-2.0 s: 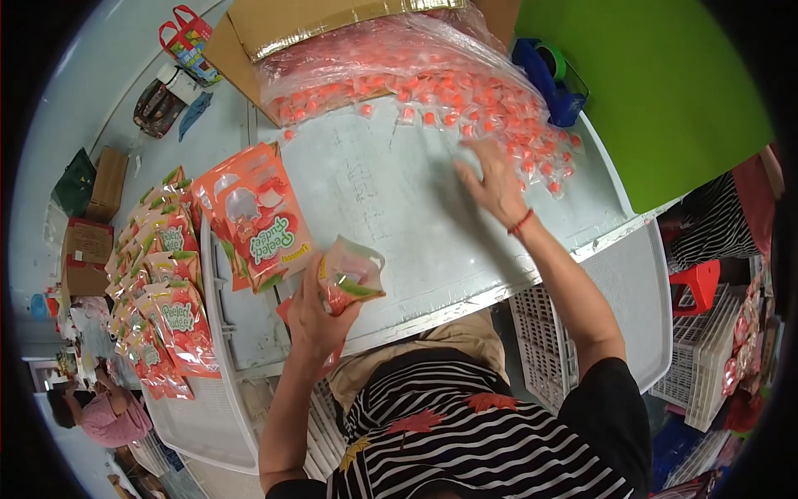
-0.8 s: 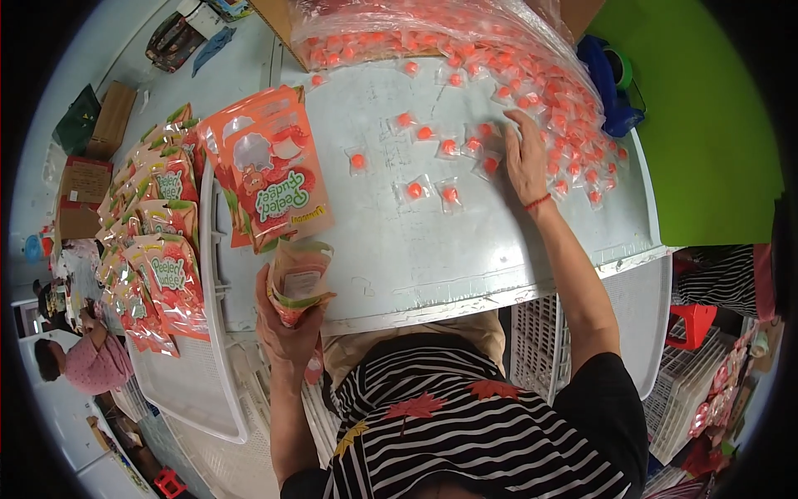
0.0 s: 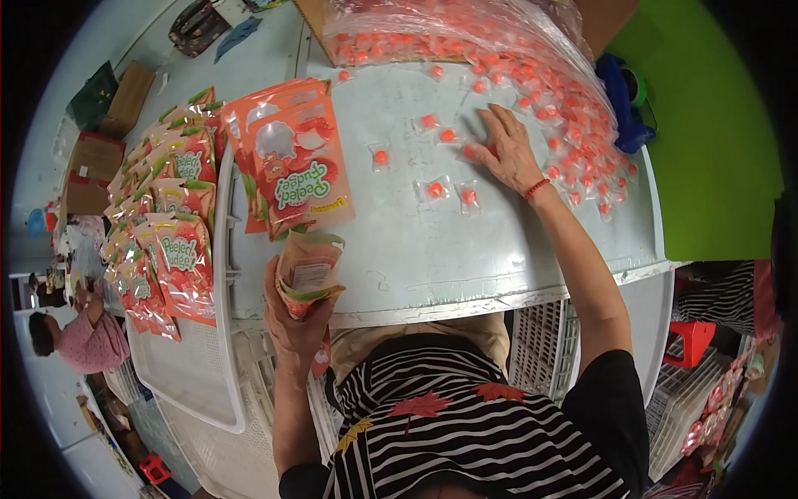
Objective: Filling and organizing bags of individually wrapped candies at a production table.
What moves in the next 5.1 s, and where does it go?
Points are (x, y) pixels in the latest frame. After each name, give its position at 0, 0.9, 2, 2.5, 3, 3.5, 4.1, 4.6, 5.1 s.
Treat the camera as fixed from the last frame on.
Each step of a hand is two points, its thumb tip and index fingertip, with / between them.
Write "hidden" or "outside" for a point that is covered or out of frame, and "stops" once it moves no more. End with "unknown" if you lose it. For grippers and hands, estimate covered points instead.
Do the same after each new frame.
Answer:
orange Peeled Fudge pouch: (308, 277) (317, 286) (300, 287) (299, 281) (298, 289) (294, 283) (296, 279) (291, 283) (299, 276)
bunch of wrapped red candies: (434, 160) (413, 178) (383, 179) (370, 198) stops
bunch of wrapped red candies: hidden hidden hidden (554, 174) (510, 190) (463, 191) (413, 207) stops
bunch of wrapped red candies: hidden hidden hidden hidden hidden hidden (547, 142) (518, 159) (500, 158)
left hand: (336, 295)/(275, 257) (340, 301)/(285, 263) (328, 300)/(272, 265) (321, 301)/(276, 264) (323, 294)/(280, 266) (323, 300)/(277, 266) (315, 290)/(279, 265) (317, 296)/(273, 262) (324, 293)/(281, 257)
right hand: (470, 143)/(480, 112) (434, 232)/(434, 208) (364, 205)/(358, 172) (546, 171)/(557, 151) (618, 190)/(602, 173) (429, 202)/(444, 173) (523, 146)/(539, 128) (593, 144)/(581, 134) (490, 161)/(491, 140)

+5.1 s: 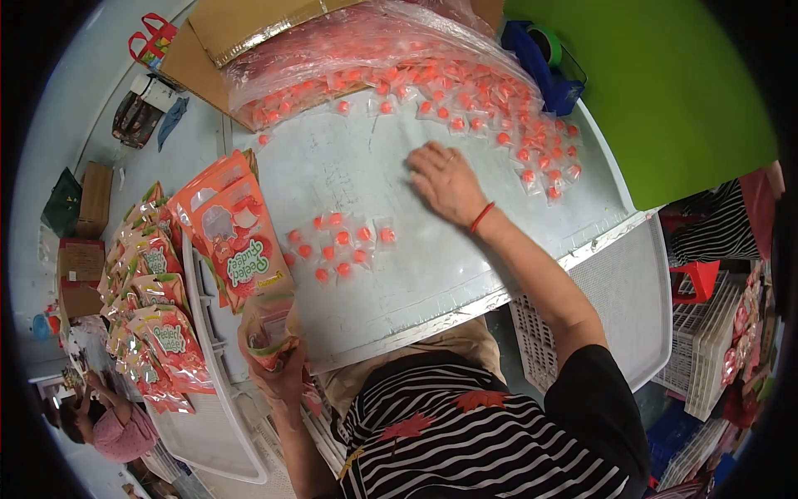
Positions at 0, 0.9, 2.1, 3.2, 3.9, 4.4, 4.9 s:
orange Peeled Fudge pouch: (272, 334) (273, 344) (288, 284) (303, 274) (221, 324) (235, 323) (265, 306)
bunch of wrapped red candies: (433, 167) (408, 218) hidden hidden hidden hidden hidden
left hand: (298, 343)/(252, 321) (300, 350)/(246, 332) (329, 300)/(246, 272) (339, 285)/(262, 246) (260, 323)/(234, 326) (277, 327)/(220, 316) (295, 315)/(225, 302)
right hand: (416, 177)/(412, 156) (404, 168)/(397, 150) (359, 243)/(350, 226) (265, 225)/(273, 245) (302, 260)/(298, 233) (314, 271)/(303, 245) (321, 247)/(317, 224)

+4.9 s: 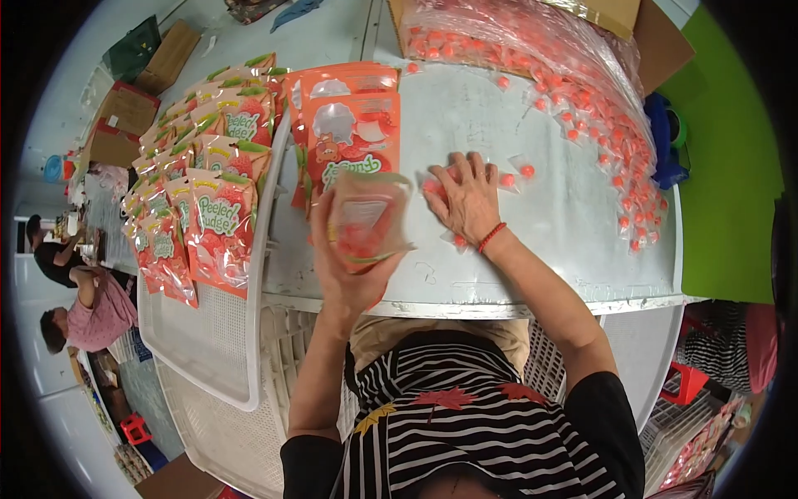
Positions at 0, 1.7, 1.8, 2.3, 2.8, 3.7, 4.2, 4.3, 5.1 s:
orange Peeled Fudge pouch: (367, 222) (348, 198) (323, 210) (383, 223) (377, 219) (391, 300) (383, 331) (378, 323) (355, 339)
left hand: (393, 245)/(322, 199) (390, 224)/(313, 177) (370, 237)/(290, 197) (416, 250)/(336, 193) (422, 231)/(351, 187) (365, 240)/(391, 241) (352, 257)/(374, 251) (360, 259)/(374, 247) (379, 267)/(383, 258)
right hand: (430, 192)/(438, 169) (507, 141)/(506, 124) (514, 169)/(517, 151) (457, 178)/(465, 174) (379, 209)/(387, 190) (443, 320)/(462, 273) (440, 271)/(454, 247) (435, 272)/(451, 243) (413, 288)/(429, 269)

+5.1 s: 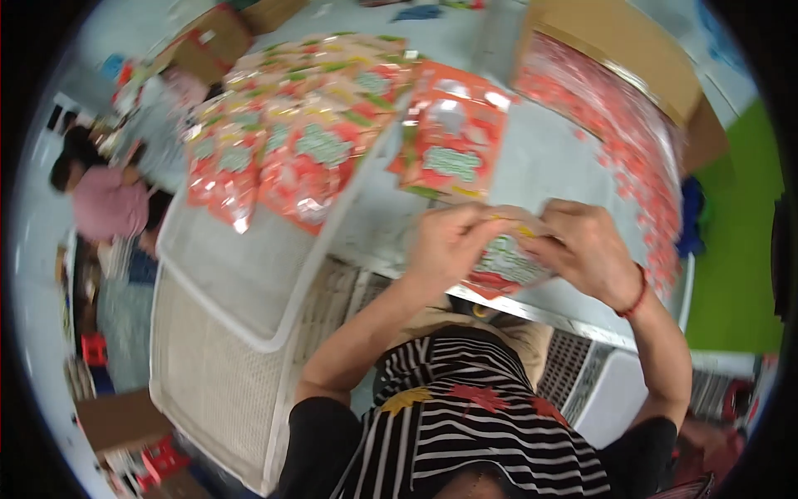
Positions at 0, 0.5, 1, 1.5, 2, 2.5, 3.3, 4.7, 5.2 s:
orange Peeled Fudge pouch: (501, 256) (365, 204) (277, 219) (240, 168) (263, 165) (259, 160) (272, 167) stops
orange Peeled Fudge pouch: (458, 143) (458, 143) (458, 143) (458, 143) (458, 143) (458, 143) (469, 156) (505, 194) (514, 200)
left hand: (499, 224)/(498, 222) (346, 160)/(360, 156) (260, 174)/(271, 165) (244, 176)/(199, 161) (296, 187)/(245, 170) (271, 180)/(233, 164) (456, 209)/(464, 198) (522, 229)/(527, 215) (528, 237)/(541, 220)
right hand: (527, 245)/(539, 235) (430, 202)/(438, 181) (294, 194)/(313, 174) (259, 157)/(275, 150) (277, 142)/(281, 130) (399, 246)/(392, 234) (497, 271)/(497, 262) (531, 244)/(535, 242) (536, 250)/(546, 237)

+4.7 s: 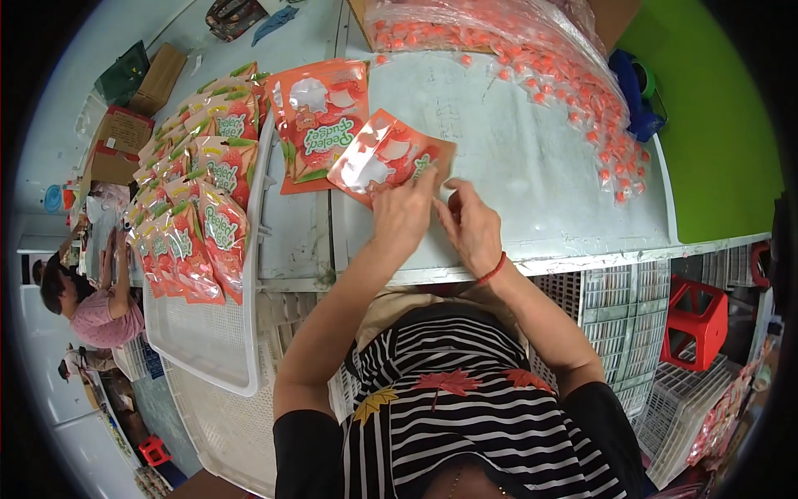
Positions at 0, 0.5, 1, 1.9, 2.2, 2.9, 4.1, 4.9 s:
orange Peeled Fudge pouch: (391, 162) (397, 168) (414, 168) (466, 216) (476, 214) (413, 218) (348, 231) (340, 233)
bunch of wrapped red candies: hidden hidden hidden hidden hidden (519, 120) (484, 182) (484, 182)
left hand: (428, 189)/(427, 172) (434, 195)/(439, 172) (442, 192)/(448, 176) (491, 276)/(514, 197) (471, 250)/(489, 190) (417, 247)/(381, 192) (360, 251)/(313, 208) (358, 254)/(305, 217)
right hand: (444, 200)/(448, 195) (448, 205)/(452, 187) (451, 208)/(451, 197) (480, 190)/(463, 183) (480, 223)/(464, 215) (496, 122)/(501, 108) (505, 96)/(496, 91) (454, 110)/(451, 99)

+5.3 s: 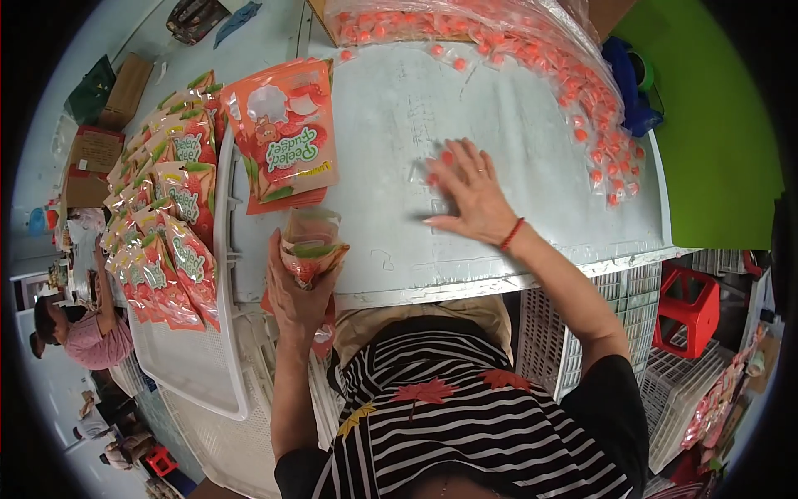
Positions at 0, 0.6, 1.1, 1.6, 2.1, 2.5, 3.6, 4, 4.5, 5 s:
orange Peeled Fudge pouch: (309, 256) (309, 262) (510, 247) (380, 220) (353, 278) (341, 282) (335, 285) (335, 279) (334, 279) (330, 287)
bunch of wrapped red candies: (455, 190) (414, 205) stops
bunch of wrapped red candies: hidden (615, 162) (598, 163) (526, 174) (519, 173) (512, 161) (472, 152) (430, 192) stops
left hand: (335, 268)/(275, 232) (335, 274)/(267, 240) (539, 239)/(515, 201) (366, 165)/(384, 166) (324, 230)/(351, 212) (314, 245)/(337, 226) (310, 255)/(330, 233) (308, 250)/(322, 227) (308, 252)/(324, 230) (302, 257)/(320, 236)
right hand: (429, 218)/(432, 161) (593, 149)/(605, 136) (579, 159)/(590, 142) (555, 183)/(556, 163) (540, 204)/(562, 168) (557, 199)/(567, 177) (436, 168)/(446, 141) (463, 196)/(475, 165) (571, 148)/(576, 132) (628, 167)/(613, 154)

